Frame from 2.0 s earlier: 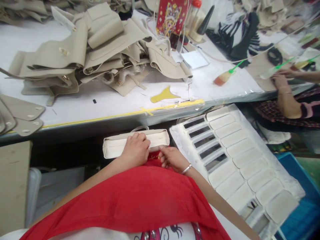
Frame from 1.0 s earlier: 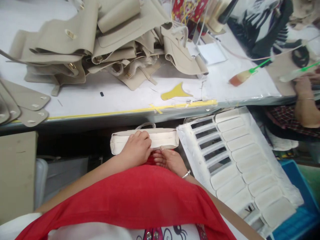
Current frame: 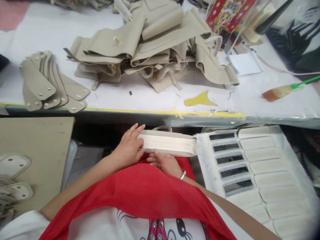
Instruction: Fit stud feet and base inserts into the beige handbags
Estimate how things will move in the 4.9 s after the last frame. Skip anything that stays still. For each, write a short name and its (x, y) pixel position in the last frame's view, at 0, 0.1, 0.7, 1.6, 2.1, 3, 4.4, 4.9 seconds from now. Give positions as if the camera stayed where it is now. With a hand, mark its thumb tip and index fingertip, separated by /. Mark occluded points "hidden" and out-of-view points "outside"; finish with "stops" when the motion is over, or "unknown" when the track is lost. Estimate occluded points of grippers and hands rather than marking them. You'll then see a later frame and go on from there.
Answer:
beige handbag: (165, 143) (165, 143) (166, 147) (165, 147) (165, 148) (172, 148) (169, 153) (172, 148)
yellow forked plastic tool: (201, 100) (201, 100) (201, 100) (190, 98) (204, 99) (204, 146) (192, 145) (216, 146)
left hand: (143, 149)/(140, 150) (142, 148)/(139, 150) (132, 151)/(140, 148) (180, 160)/(182, 139) (192, 161)/(191, 143) (205, 126)/(197, 136) (191, 142)/(185, 143) (199, 167)/(195, 142)
right hand: (155, 150)/(151, 156) (153, 150)/(148, 156) (133, 155)/(131, 164) (190, 104)/(189, 96) (206, 108)/(208, 105) (203, 133)/(204, 140) (187, 138)/(188, 138) (223, 145)/(222, 149)

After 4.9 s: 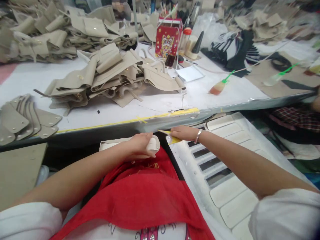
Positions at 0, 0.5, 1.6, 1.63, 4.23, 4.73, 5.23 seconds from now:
yellow forked plastic tool: (174, 137) (167, 152) (162, 155) (161, 156) (175, 155) (172, 156) (169, 157)
left hand: (153, 156)/(152, 137) (154, 150)/(155, 133) (150, 150)/(157, 139) (150, 151)/(157, 139) (155, 154)/(159, 144) (153, 150)/(161, 142) (153, 150)/(160, 142)
right hand: (170, 133)/(173, 137) (161, 149)/(164, 149) (159, 150)/(158, 150) (158, 149)/(156, 149) (167, 154)/(166, 154) unknown

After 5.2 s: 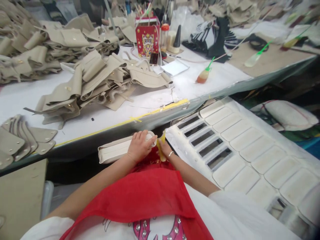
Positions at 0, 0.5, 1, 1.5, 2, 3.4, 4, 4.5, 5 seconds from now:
yellow forked plastic tool: (166, 149) (163, 150) (161, 146) (160, 146) (160, 147) (159, 122) (111, 136) (101, 138) (105, 138)
left hand: (151, 145)/(156, 137) (150, 147)/(150, 134) (148, 145)/(149, 129) (147, 144)/(149, 129) (148, 145)/(150, 132) (140, 151)/(137, 136) (84, 152)/(101, 145) unknown

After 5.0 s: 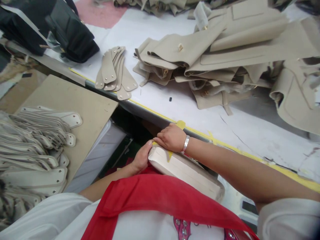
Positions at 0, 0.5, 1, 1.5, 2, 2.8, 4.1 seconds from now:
yellow forked plastic tool: (171, 140) (197, 163) (161, 188) (137, 170) (146, 167) (266, 152) (260, 165)
left hand: (151, 142)/(157, 142) (153, 140)/(159, 142) (152, 136)/(167, 143) (140, 134)/(160, 140) (151, 135)/(164, 139) (154, 160)/(160, 140) (171, 179)/(179, 157)
right hand: (154, 139)/(162, 140) (185, 152)/(193, 155) (163, 185)/(162, 182) (143, 163)/(142, 165) (149, 162)/(146, 165) (273, 143)/(260, 153) (201, 208)/(212, 178)

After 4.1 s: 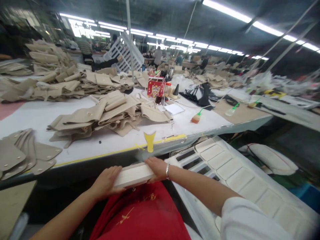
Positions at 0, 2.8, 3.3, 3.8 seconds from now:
beige handbag: (134, 175) (130, 170) stops

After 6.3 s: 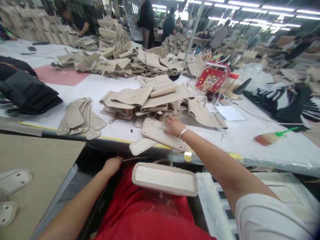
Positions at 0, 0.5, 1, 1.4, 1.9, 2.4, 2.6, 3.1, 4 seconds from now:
single studded beige base panel: (131, 159) (139, 219) (179, 220) (166, 182) (164, 178) (164, 178) (165, 178) (163, 178) (167, 178)
right hand: (165, 131)/(164, 122) (188, 225)/(171, 171) (218, 232)/(215, 222) (204, 181)/(199, 186) (198, 182)/(201, 190) (197, 182)/(201, 190) (198, 182)/(201, 190) (197, 183)/(200, 190) (191, 181)/(199, 190)

